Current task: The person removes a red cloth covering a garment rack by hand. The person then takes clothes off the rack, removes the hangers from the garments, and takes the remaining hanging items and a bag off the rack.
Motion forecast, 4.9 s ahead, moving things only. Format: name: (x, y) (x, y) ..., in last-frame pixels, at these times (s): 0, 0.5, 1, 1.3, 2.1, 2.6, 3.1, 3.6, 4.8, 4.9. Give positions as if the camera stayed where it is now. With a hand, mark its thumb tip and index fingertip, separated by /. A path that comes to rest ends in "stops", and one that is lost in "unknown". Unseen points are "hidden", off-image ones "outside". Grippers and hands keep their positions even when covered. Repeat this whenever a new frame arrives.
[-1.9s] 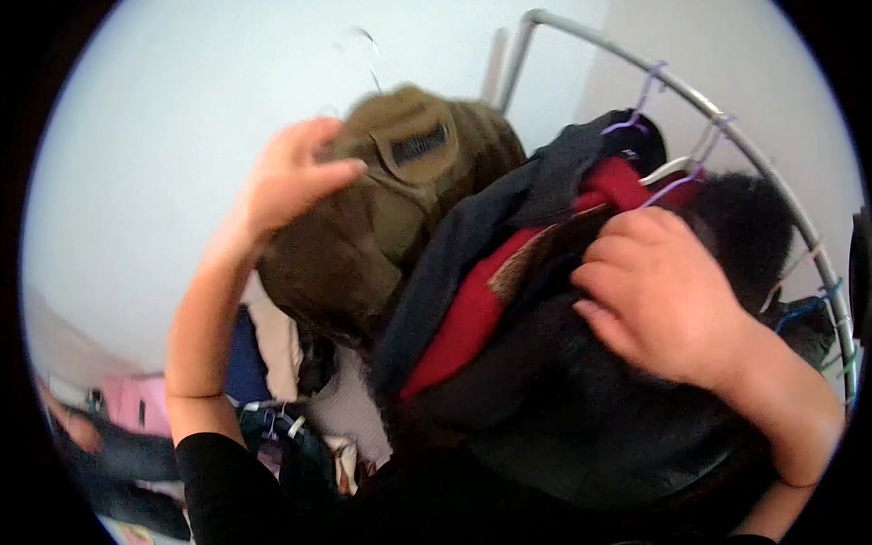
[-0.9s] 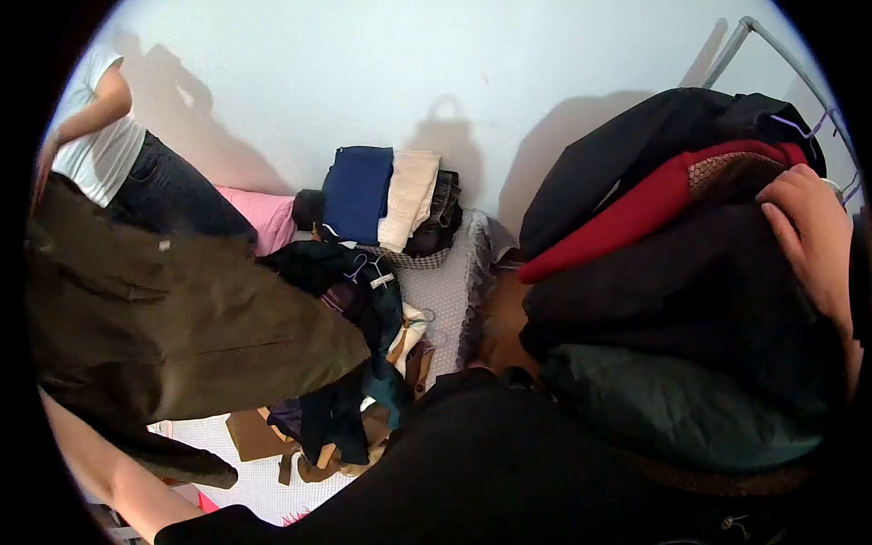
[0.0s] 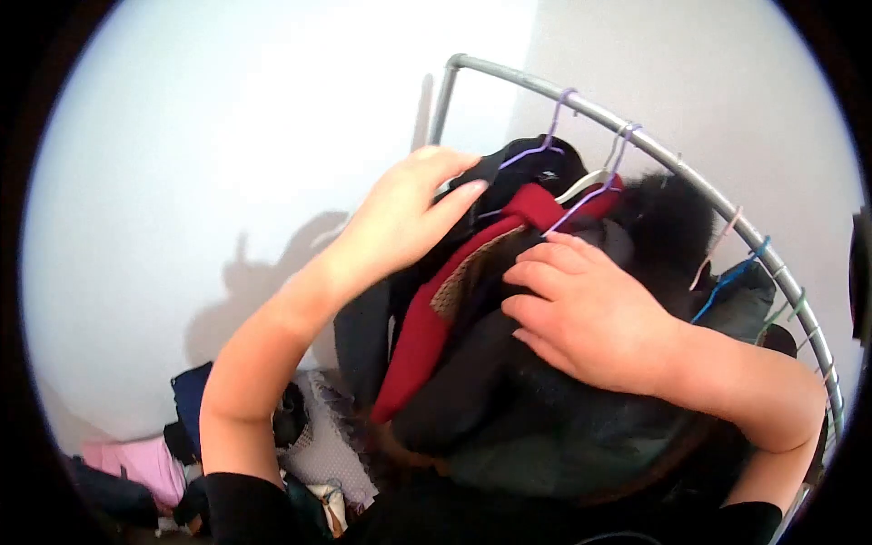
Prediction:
dark grey zip jacket on purple hanger: (388, 279) (403, 278) (465, 215) (430, 239) (423, 212) (389, 253) (412, 251) (308, 322) outside outside
red sweater with patterned front: (429, 313) (429, 313) (429, 313) (429, 313) (429, 313) (458, 281) (450, 297) (352, 351) (166, 360) (162, 356)
navy knit sweater: hidden hidden hidden hidden hidden hidden (540, 256) (413, 328) (217, 456) (214, 454)
left hand: (474, 188)/(475, 158) (544, 171)/(552, 150) (555, 245)/(572, 222) (489, 177)/(505, 152) (492, 140)/(500, 135) (461, 167)/(467, 167) (489, 166)/(496, 164) (420, 232)/(400, 210) unknown
right hand: (529, 329)/(532, 308) (587, 329)/(572, 296) (608, 346)/(593, 301) (596, 225)/(580, 194) (498, 102)/(491, 111) (588, 180)/(586, 180) (573, 144)/(566, 150) (435, 148)/(408, 153) (395, 213)/(390, 196) (398, 218)/(393, 202)

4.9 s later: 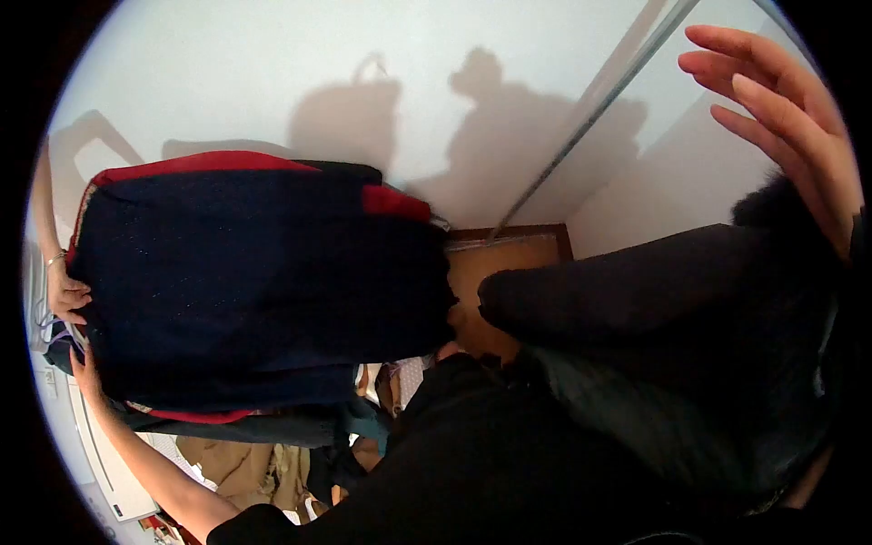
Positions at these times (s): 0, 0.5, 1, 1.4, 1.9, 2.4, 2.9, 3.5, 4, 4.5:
dark grey zip jacket on purple hanger: (259, 431) (230, 415) hidden hidden hidden hidden hidden hidden hidden hidden
red sweater with patterned front: (232, 162) (220, 169) (409, 211) (409, 211) (409, 211) (409, 211) hidden hidden hidden hidden
navy knit sweater: (259, 279) (240, 274) (441, 261) (441, 261) (441, 261) (441, 261) (441, 261) hidden hidden hidden
black coat with fur hood: (668, 300) (668, 300) (668, 300) (668, 300) (755, 305) (726, 261) (443, 115) (270, 261) (450, 273) (450, 273)
black top on pale pink hanger: hidden hidden hidden hidden hidden (676, 361) (676, 361) (676, 361) (676, 361) (656, 329)
left hand: (82, 336)/(72, 334) (74, 338)/(68, 342) (301, 128)/(281, 102) unknown
right hand: (719, 103)/(704, 73) (713, 150)/(694, 117) unknown

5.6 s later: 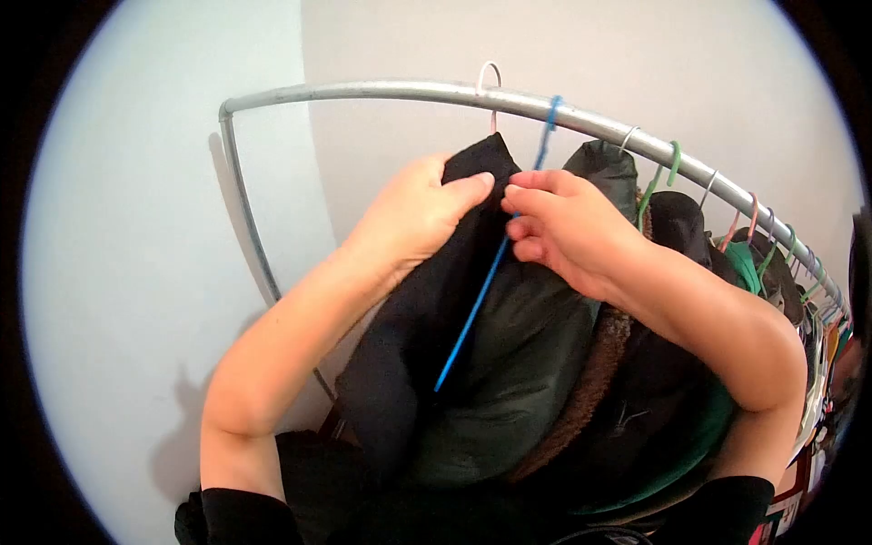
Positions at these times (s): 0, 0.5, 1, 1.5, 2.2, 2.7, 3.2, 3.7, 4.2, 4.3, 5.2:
black top on pale pink hanger: (416, 313) (389, 273) (385, 315) (318, 372) outside outside outside hidden hidden hidden hidden
empty blue hanger: (501, 252) (504, 248) (455, 245) (279, 309) hidden hidden hidden hidden hidden hidden hidden
dark green puffer jacket: (518, 354) (518, 354) (518, 354) (518, 354) (518, 354) (518, 354) (495, 391) (435, 397) (381, 403) (390, 400) (264, 428)
brown fleece jacket: (593, 381) (593, 381) (593, 381) (593, 381) (593, 381) (593, 381) (593, 381) (593, 381) (593, 381) (593, 381) (442, 358)
left hand: (491, 175)/(489, 181) (430, 134)/(416, 139) (389, 219)/(398, 225) (305, 318)/(299, 253) unknown
right hand: (503, 185)/(500, 187) (502, 191)/(499, 185) (456, 182)/(447, 171) (255, 221)/(250, 202) (190, 370)/(148, 339) (367, 406)/(367, 397) (560, 398)/(559, 348) (492, 374)/(491, 307) (619, 369)/(639, 306) (595, 352)/(622, 309) (461, 160)/(464, 174)

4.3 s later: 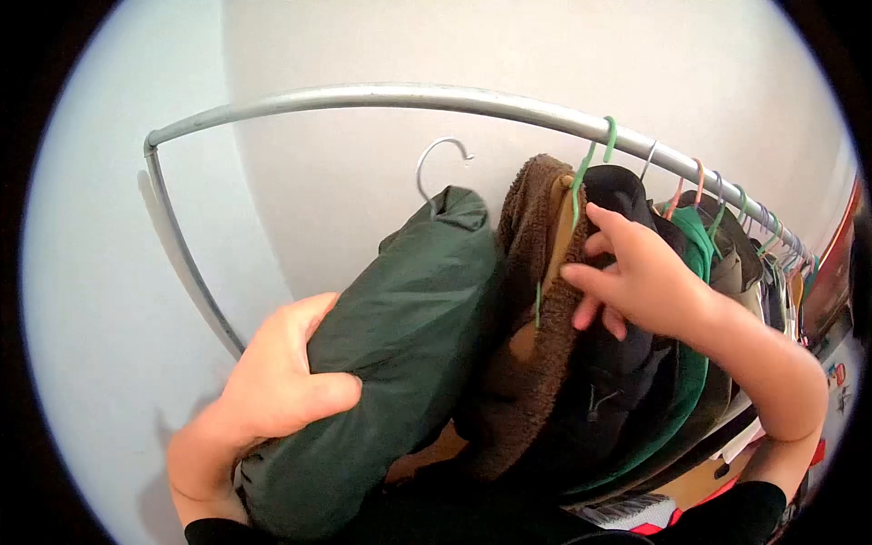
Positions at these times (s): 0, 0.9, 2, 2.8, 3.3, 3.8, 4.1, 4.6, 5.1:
dark green puffer jacket: (388, 347) (306, 397) (709, 528) hidden hidden hidden hidden hidden hidden
brown fleece jacket: (531, 313) (409, 326) (447, 332) hidden hidden hidden hidden hidden hidden
black hooded jacket with fur lining: (613, 347) (613, 347) (613, 347) (613, 347) (613, 347) (613, 347) (622, 189) (619, 189) (607, 217)
left hand: (353, 378)/(382, 316) (231, 439)/(239, 375) unknown
right hand: (569, 269)/(583, 234) (413, 130)/(416, 142) (701, 272)/(697, 313) (676, 73)/(673, 74) (676, 130)/(671, 107) (641, 127)/(666, 106) (648, 131)/(664, 128) (651, 118)/(662, 109) (640, 151)/(653, 151)

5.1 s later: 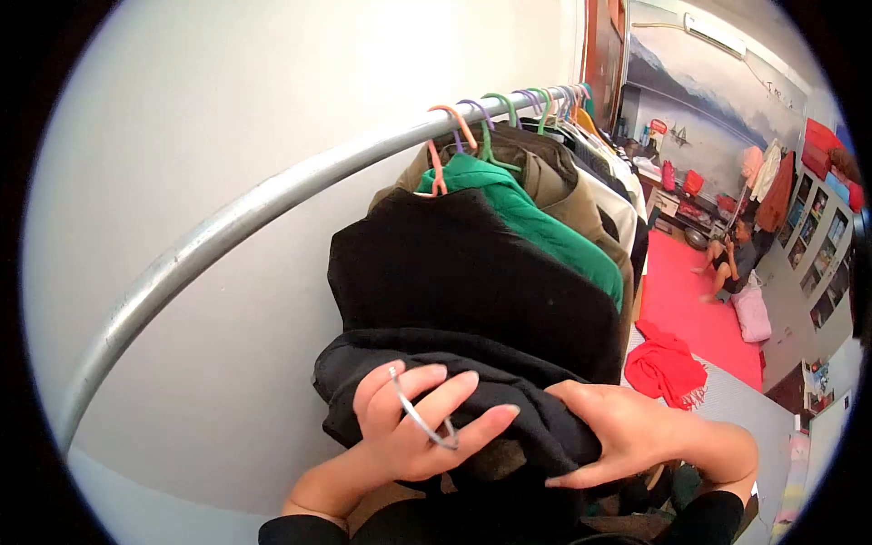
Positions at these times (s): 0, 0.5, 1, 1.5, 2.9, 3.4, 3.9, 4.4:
black hooded jacket with fur lining: (456, 402) (482, 425) (453, 432) (505, 486) (690, 366) (690, 403) (629, 377) (629, 377)
black sweater on salmon hanger: (463, 279) (449, 286) (420, 332) (590, 423) (609, 348) hidden hidden hidden
left hand: (479, 424)/(510, 405) (495, 441)/(503, 425) (475, 424)/(485, 407) (594, 472)/(613, 458) (564, 332)/(577, 303) (559, 334)/(569, 303) (556, 333)/(576, 321) (441, 236)/(455, 215)
right hand: (554, 482)/(541, 400) (494, 240)/(502, 216) (472, 334)/(473, 314) (594, 504)/(621, 445) (763, 335)/(776, 298) (778, 363)/(787, 355) (652, 287)/(653, 277) (502, 206)/(496, 174)

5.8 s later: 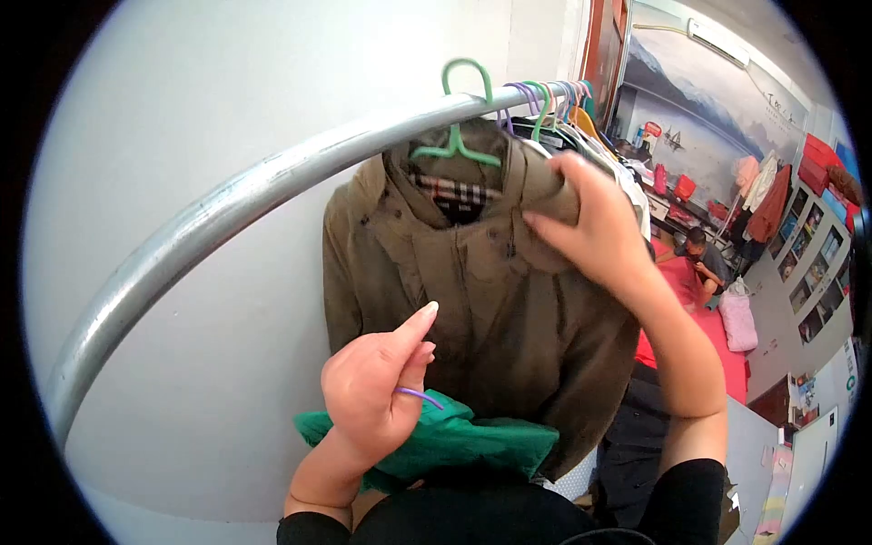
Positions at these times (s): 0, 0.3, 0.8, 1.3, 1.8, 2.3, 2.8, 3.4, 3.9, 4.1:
bright green hoodie: (443, 443) (423, 441) (403, 464) (405, 469) (411, 473) (428, 470) (418, 455) (459, 455) (632, 440) (689, 431)
khaki hooded jacket: (470, 293) (466, 318) (453, 400) (448, 408) (466, 439) (478, 445) (467, 430) (488, 454) (706, 438) (744, 316)
black shirt on purple hanger: (588, 263) (588, 263) (588, 263) (474, 266) (468, 382) (497, 394) (495, 367) hidden hidden hidden
white short-sleeved shirt: (607, 239) (607, 239) (607, 239) (607, 239) (607, 239) (493, 249) (479, 341) (571, 393) (730, 350) (784, 336)
left hand: (424, 342)/(428, 304) (389, 321)/(357, 271) (394, 342)/(396, 307) (402, 366)/(408, 334) (431, 352)/(417, 284) (438, 366)/(450, 341) (429, 312)/(426, 258) (604, 346)/(623, 331) (727, 365)/(772, 315) (685, 340)/(707, 306)
right hand: (535, 214)/(547, 164) (473, 264)/(476, 212) (555, 246)/(569, 191) (504, 169)/(515, 155) (528, 420)/(523, 395) (569, 182)/(569, 175) (531, 361)/(528, 349) (554, 451)/(591, 394) (734, 433)/(751, 407) (789, 413)/(802, 399)

